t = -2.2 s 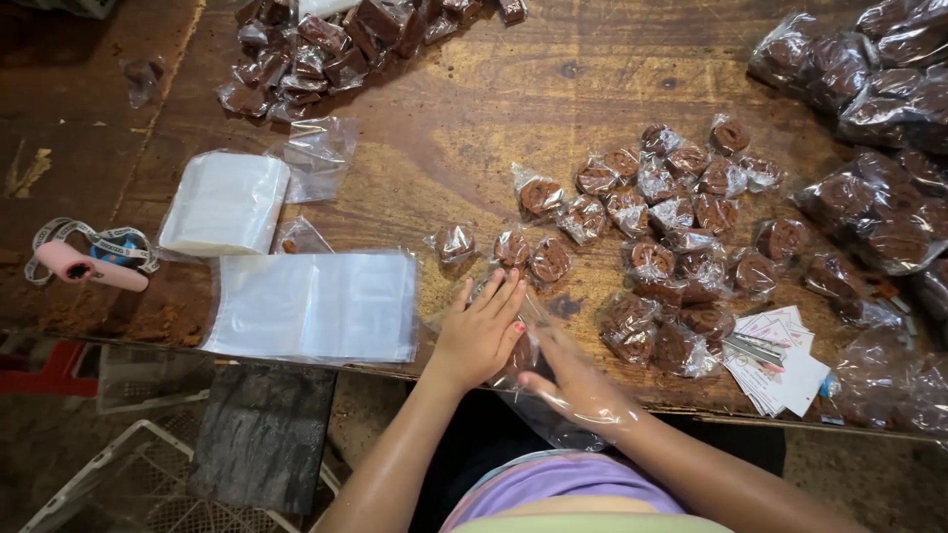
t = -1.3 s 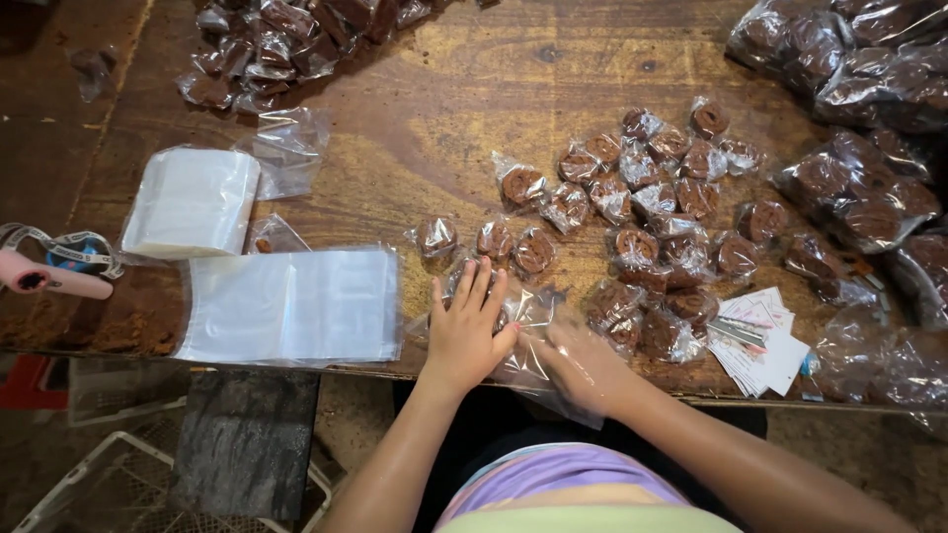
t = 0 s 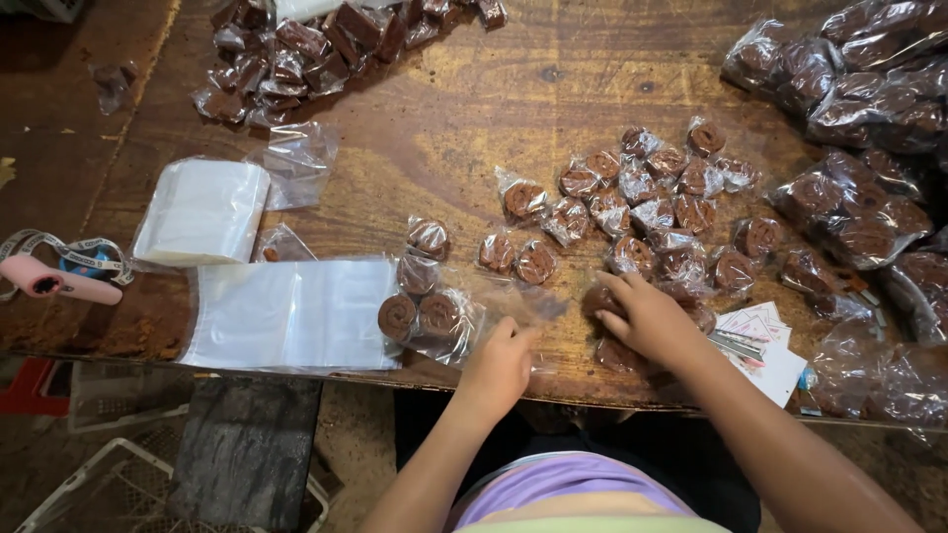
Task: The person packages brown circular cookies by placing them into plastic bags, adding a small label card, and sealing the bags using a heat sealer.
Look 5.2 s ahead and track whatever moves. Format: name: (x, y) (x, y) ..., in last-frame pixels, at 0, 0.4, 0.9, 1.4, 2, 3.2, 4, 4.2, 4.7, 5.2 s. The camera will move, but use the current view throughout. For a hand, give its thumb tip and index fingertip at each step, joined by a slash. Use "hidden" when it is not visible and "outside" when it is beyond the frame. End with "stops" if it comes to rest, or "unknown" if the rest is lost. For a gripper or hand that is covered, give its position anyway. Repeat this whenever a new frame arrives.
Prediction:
clear plastic bag for cookies: (459, 318) (463, 314) (466, 314) (469, 318) (471, 316) (475, 315) stops
wrapped round cookies: (604, 301) (552, 339) (493, 327) (484, 341) (488, 339) hidden hidden hidden hidden hidden
wrapped round cookies: (631, 258) (631, 258) (631, 258) (631, 258) (631, 258) (590, 301) (566, 314) (516, 301) (517, 313) hidden
left hand: (526, 353)/(535, 339) (527, 369)/(547, 319) (461, 359)/(476, 300) (447, 346)/(454, 294) (478, 332)/(456, 290) (559, 364)/(545, 378) (557, 367)/(561, 308) (575, 365)/(583, 306) (516, 365)/(510, 291) (523, 353)/(512, 296)
right hand: (605, 320)/(595, 276) (540, 320)/(527, 317) (497, 328)/(493, 310) (494, 344)/(469, 319) (494, 338)/(519, 348) (614, 309)/(582, 262) (548, 314)/(563, 302) (552, 307)/(547, 302) (528, 322)/(517, 307) (525, 367)/(506, 361)

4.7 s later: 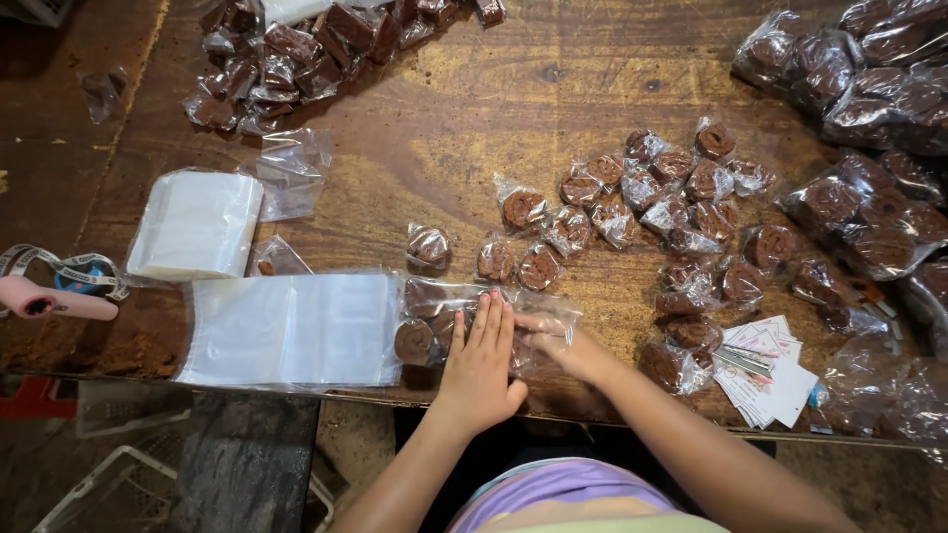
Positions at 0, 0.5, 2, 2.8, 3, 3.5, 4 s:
small white label card: hidden hidden (792, 294) (737, 308) stops
right hand: (527, 339)/(516, 323) (524, 387)/(504, 382) (831, 306)/(827, 299) (768, 312)/(759, 309) (769, 303)/(761, 300) (771, 316)/(765, 314) (770, 316)/(762, 311)

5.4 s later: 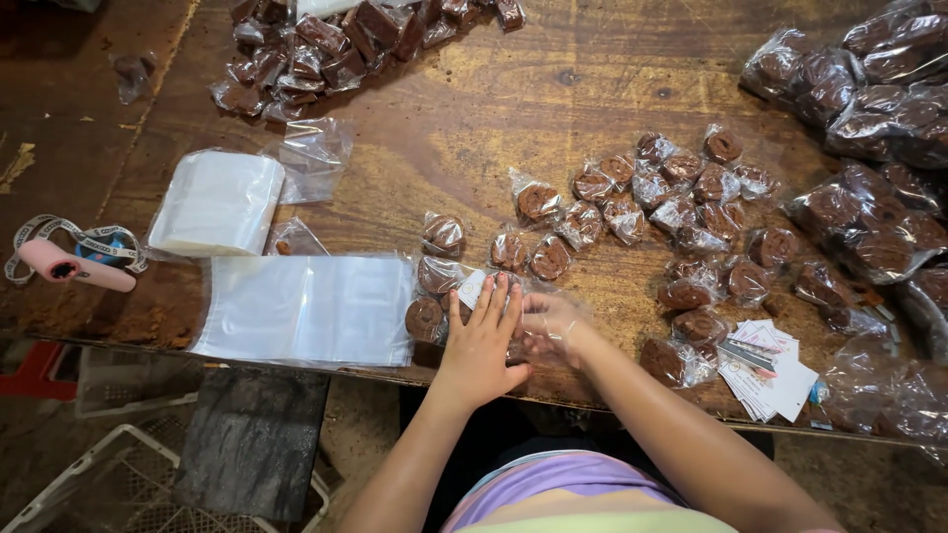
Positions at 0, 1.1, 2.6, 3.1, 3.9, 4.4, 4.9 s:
clear plastic bag for cookies: (486, 311) (605, 397) (585, 326) (595, 326) (600, 326) (542, 311) (712, 308)
small metal stapler: (748, 355) (748, 355) (736, 354) (722, 316) (628, 335) (609, 294) (627, 351)
left hand: (526, 373)/(518, 289) (578, 357)/(613, 373) (559, 354)/(562, 309) (571, 338)/(575, 331) (587, 374)/(571, 310) (557, 336)/(532, 320) (469, 307)/(468, 311)
right hand: (512, 324)/(515, 313) (581, 364)/(584, 387) (726, 369)/(732, 345) (733, 280)/(708, 303) (635, 324)/(605, 335) (591, 309)/(600, 289) (723, 297)/(723, 259)

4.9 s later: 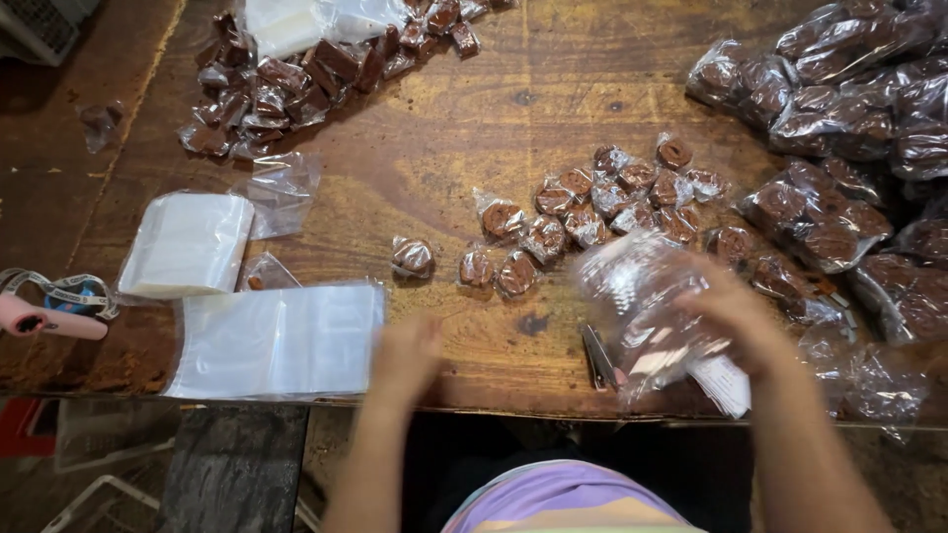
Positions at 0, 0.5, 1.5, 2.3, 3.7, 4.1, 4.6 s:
clear plastic bag for cookies: (649, 311) (896, 249) stops
clear plastic bag for cookies: hidden (284, 343) (546, 369) (466, 349) (464, 349) (461, 347) (451, 352)
wrapped round cookies: (647, 292) (648, 288) hidden (633, 363) (539, 326) (522, 336) (506, 340)
left hand: (440, 326)/(439, 330) (339, 352)/(339, 346) (524, 387)/(528, 324) (533, 381)/(541, 332) (523, 382)/(531, 317) (540, 366)/(504, 292) (514, 373)/(504, 309)
right hand: (674, 298)/(674, 261) (625, 303)/(665, 273) (551, 351)/(533, 342) (622, 380)/(646, 368) (524, 332)/(541, 318) (536, 341)/(535, 313) (520, 345)/(507, 323)

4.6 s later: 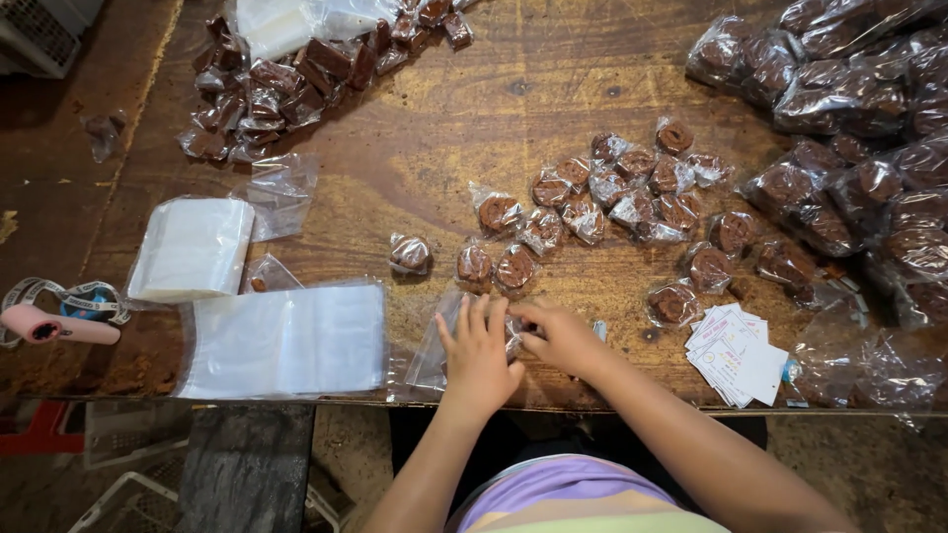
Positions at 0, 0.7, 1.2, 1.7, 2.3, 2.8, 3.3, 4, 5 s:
clear plastic bag for cookies: (452, 348) (445, 330) (446, 334) (449, 337) (473, 340) (525, 359) (530, 363) (486, 322) (475, 313)
wrapped round cookies: (507, 335) hidden hidden (472, 317) (462, 314) hidden hidden hidden hidden
wrapped round cookies: (673, 303) (647, 311) (645, 269) (579, 378) (508, 349) hidden hidden hidden hidden
wrapped round cookies: (708, 266) (708, 266) (708, 266) (708, 266) (708, 266) (708, 266) (708, 266) (704, 267) (739, 189)
left hand: (516, 368)/(503, 304) (497, 343)/(486, 297) (498, 340)/(487, 294) (509, 376)/(509, 362) (555, 420)/(570, 366) (504, 320)/(508, 286) (519, 325)/(520, 288) (482, 320)/(458, 272) (536, 354)/(544, 344)
right hand: (521, 339)/(508, 317) (638, 337)/(659, 303) (623, 282)/(635, 244) (574, 373)/(546, 361) (514, 345)/(529, 319) (508, 348)/(523, 310) (520, 375)/(516, 352) (708, 274)/(737, 274) (722, 205)/(746, 201)

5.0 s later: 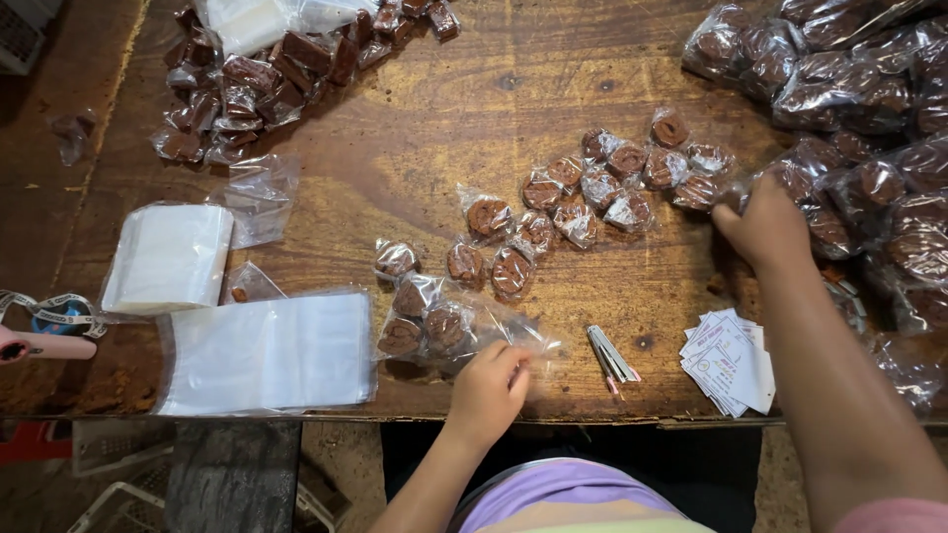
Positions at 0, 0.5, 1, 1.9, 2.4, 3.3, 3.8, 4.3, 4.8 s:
clear plastic bag for cookies: (462, 326) (464, 325) (464, 338) (466, 344) (474, 349) (460, 338) (461, 336) (468, 329) (471, 328)
wrapped round cookies: (736, 200) (629, 350) (502, 348) (486, 368) (484, 366) hidden hidden hidden hidden
wrapped round cookies: (511, 274) (511, 274) (511, 274) (511, 274) (490, 261) (597, 323) (531, 336) (518, 326) hidden
left hand: (526, 369)/(534, 357) (531, 396)/(536, 326) (548, 414)/(568, 373) (485, 341)/(454, 296) (483, 340)/(454, 296) (532, 370)/(532, 330) (539, 380)/(533, 310) (511, 383)/(518, 304) (516, 370)/(509, 307)
right hand: (717, 210)/(742, 205) (640, 336)/(593, 317) (489, 357)/(483, 314) (553, 338)/(556, 341) (493, 277)/(497, 257) (595, 327)/(560, 305) (518, 320)/(515, 294) (522, 316)/(536, 309) (524, 353)/(516, 346)

